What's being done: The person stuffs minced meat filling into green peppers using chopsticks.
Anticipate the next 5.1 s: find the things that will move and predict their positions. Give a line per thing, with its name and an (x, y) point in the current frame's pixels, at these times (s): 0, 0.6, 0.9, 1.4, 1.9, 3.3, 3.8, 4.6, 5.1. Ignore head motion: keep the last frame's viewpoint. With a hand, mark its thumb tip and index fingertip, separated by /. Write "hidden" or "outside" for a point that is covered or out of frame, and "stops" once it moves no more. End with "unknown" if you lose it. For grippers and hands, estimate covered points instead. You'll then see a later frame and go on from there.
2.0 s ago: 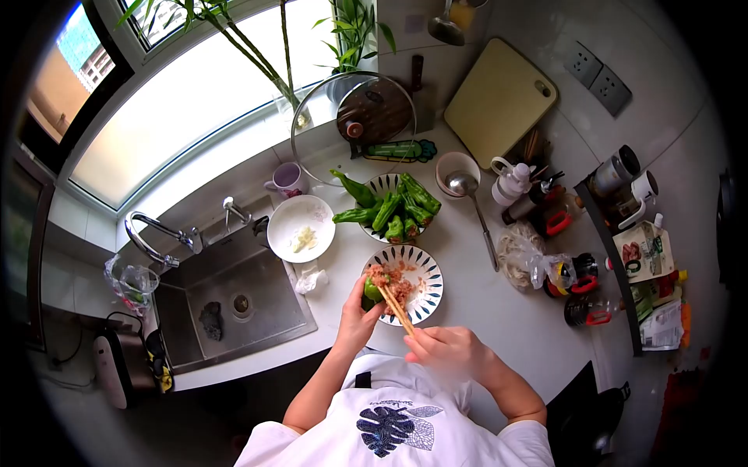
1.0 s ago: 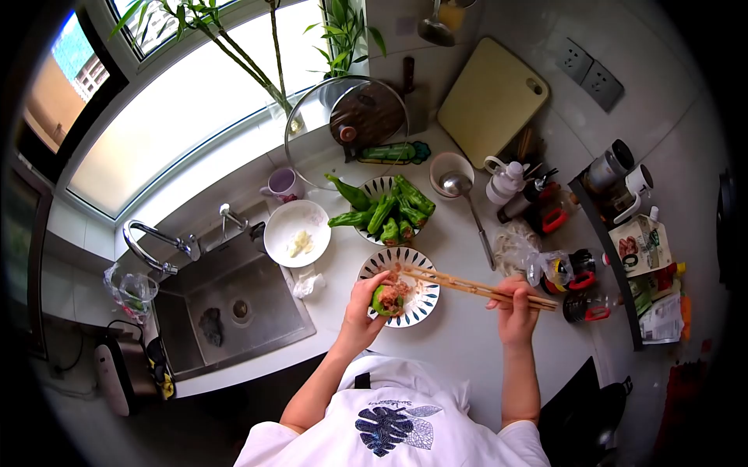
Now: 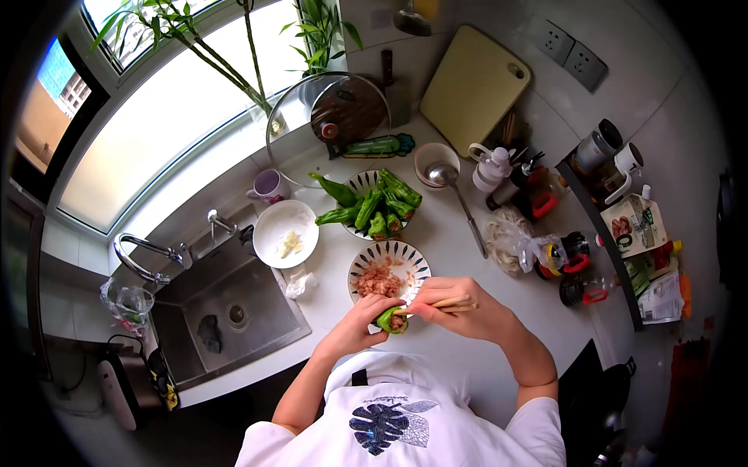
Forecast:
wooden chopsticks: (435, 308) (456, 303) (440, 300) (457, 295) (449, 301) (432, 286) (433, 278) (406, 278) (407, 297)
green pepper: (390, 320) (388, 328) (390, 326) (384, 319) (375, 312) (337, 323) (325, 308) (320, 309) (357, 294)
left hand: (384, 335)/(403, 301) (382, 339)/(403, 312) (382, 341)/(405, 313) (379, 334)/(396, 307) (375, 326)/(388, 296) (345, 321)/(330, 303) (326, 302)/(319, 291) (342, 311)/(324, 298) (379, 299)/(360, 278)
right hand: (416, 310)/(415, 308) (458, 292)/(453, 302) (426, 296)/(423, 303) (454, 284)/(446, 291) (446, 292)/(439, 295) (437, 279)/(430, 282) (441, 269)/(434, 273) (421, 265)/(410, 272) (437, 301)/(425, 297)

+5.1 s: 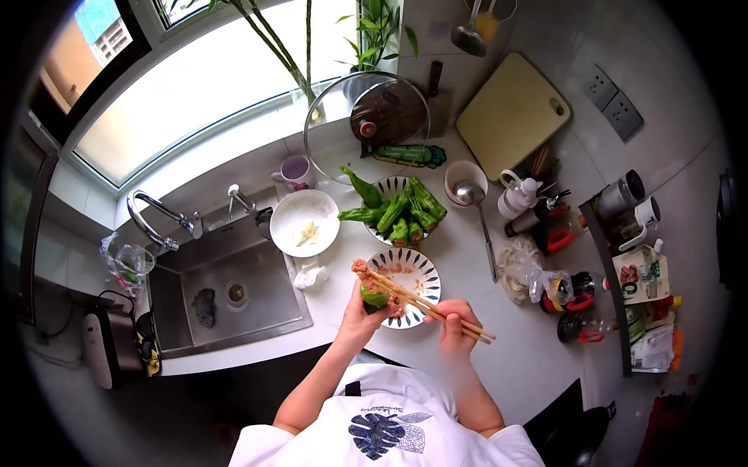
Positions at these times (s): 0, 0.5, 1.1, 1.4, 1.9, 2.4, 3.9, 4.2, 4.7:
wooden chopsticks: (425, 307) (455, 332) (463, 326) (469, 320) (460, 327) (457, 325) (465, 338) (470, 334) (477, 330)
green pepper: (373, 295) (378, 302) (388, 308) (395, 320) (378, 306) (383, 306) (386, 311) (391, 319) (391, 322)
left hand: (393, 304)/(378, 281) (389, 314)/(383, 290) (409, 329)/(409, 306) (411, 337)/(414, 314) (386, 312)/(380, 290) (387, 312)/(386, 291) (401, 327)/(395, 299) (397, 332)/(400, 308) (395, 339)/(406, 309)
right hand: (455, 315)/(442, 310) (463, 343)/(462, 336) (505, 320)/(486, 323) (510, 310)/(488, 316) (478, 316)/(460, 325) (490, 319)/(470, 324) (499, 331)/(479, 335) (485, 324)/(471, 330) (508, 314)/(488, 325)

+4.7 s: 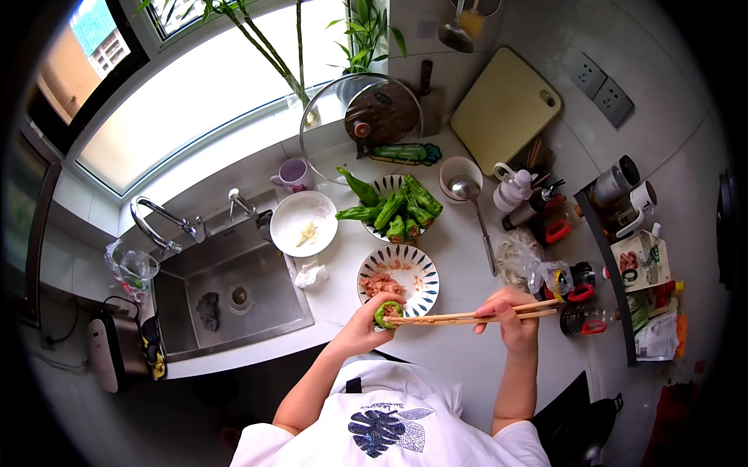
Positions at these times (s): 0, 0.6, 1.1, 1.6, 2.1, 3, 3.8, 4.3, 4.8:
wooden chopsticks: (470, 318) (471, 314) (471, 318) (471, 303) (479, 291) (509, 280) (497, 279) (472, 289) (441, 296)
green pepper: (388, 315) (393, 318) (387, 318) (385, 313) (388, 301) (397, 182) (401, 200) stops
large green pepper: (360, 188) (360, 188) (360, 188) (360, 188) (360, 188) (360, 188) (350, 182) (298, 270) (266, 301)
left hand: (392, 332)/(402, 302) (389, 333)/(400, 305) (387, 337)/(401, 311) (395, 334)/(403, 302) (387, 292)/(398, 276) (409, 204)/(421, 193) (360, 185)/(364, 179) (312, 289)/(307, 253) (282, 306)/(280, 284)
right hand: (500, 301)/(481, 313) (494, 296)/(478, 309) (505, 296)/(485, 311) (503, 279)/(483, 297) (520, 279)/(497, 288) (541, 279)/(528, 281) (529, 277)/(516, 279) (506, 283)/(491, 287) (453, 289)/(444, 290)

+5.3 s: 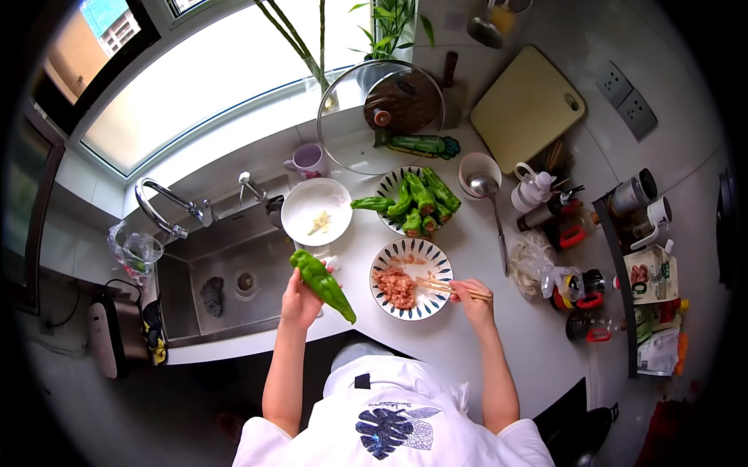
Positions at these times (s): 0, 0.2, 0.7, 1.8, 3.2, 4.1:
wooden chopsticks: (452, 288) (451, 290) (441, 291) (478, 312) (454, 294) (490, 283)
large green pepper: (323, 284) (324, 288) (327, 288) (384, 283) (401, 289) (409, 284)
left hand: (295, 269)/(314, 258) (295, 270)/(319, 260) (337, 294)/(329, 273) (396, 296)/(389, 272) (409, 301)/(406, 274) (418, 296)/(416, 269)
right hand: (457, 284)/(454, 283) (454, 283)/(448, 284) (449, 279)/(439, 284) (497, 318)/(485, 315) (435, 290)/(431, 291) (519, 275)/(500, 279)

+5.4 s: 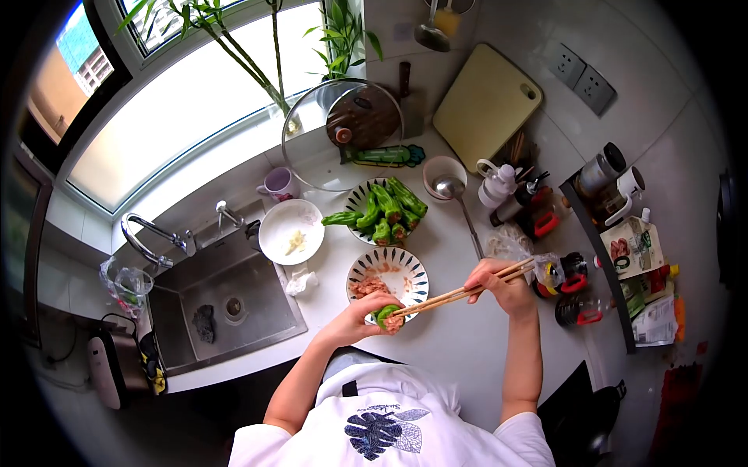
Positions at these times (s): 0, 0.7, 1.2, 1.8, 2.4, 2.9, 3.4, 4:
wooden chopsticks: (462, 293) (464, 301) (434, 317) (429, 320) (420, 333) (450, 324) (409, 314) (441, 293)
large green pepper: (388, 316) (387, 322) (394, 322) (383, 313) (393, 311) (386, 318) (383, 321) (363, 315)
left hand: (393, 335)/(401, 305) (388, 339)/(401, 309) (394, 339)/(403, 309) (390, 323)/(391, 299) (389, 323)/(396, 291) (388, 327)/(395, 301) (386, 329)/(392, 303) (376, 323)/(368, 297)
right hand: (482, 275)/(471, 285) (480, 288)/(469, 294) (408, 321)/(404, 317) (415, 315)/(412, 314) (399, 334)/(403, 326) (432, 324)/(436, 322) (385, 315)/(388, 313) (437, 284)/(429, 290)

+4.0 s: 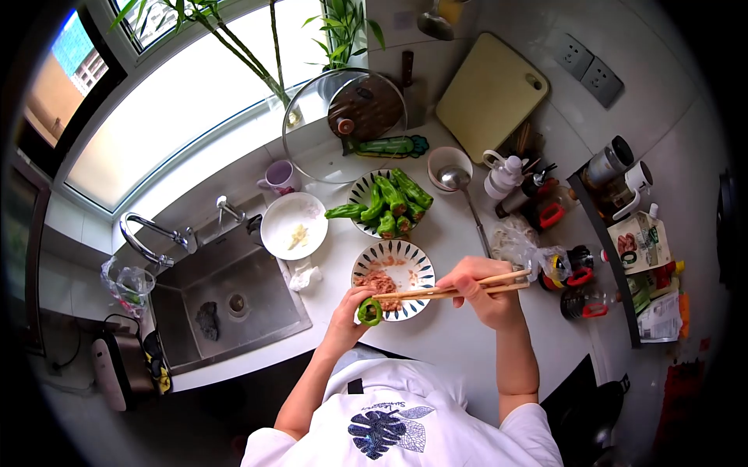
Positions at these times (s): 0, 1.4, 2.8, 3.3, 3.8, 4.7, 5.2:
wooden chopsticks: (451, 291) (412, 273) (451, 278) (438, 276) (477, 265) (480, 285) (467, 294)
large green pepper: (369, 312) (340, 292) (375, 297) (386, 300) (384, 301) (393, 318) (392, 314)
left hand: (382, 319)/(374, 293) (355, 298)/(337, 282) (379, 307)/(378, 283) (390, 313)/(389, 285) (387, 313)/(388, 284) (400, 335)/(405, 306) (397, 340)/(407, 311)
right hand: (448, 282)/(439, 288) (419, 262)/(411, 268) (440, 266)/(437, 276) (418, 268)/(421, 281) (511, 237)/(486, 256) (490, 264)/(479, 280) (508, 264)/(485, 281)

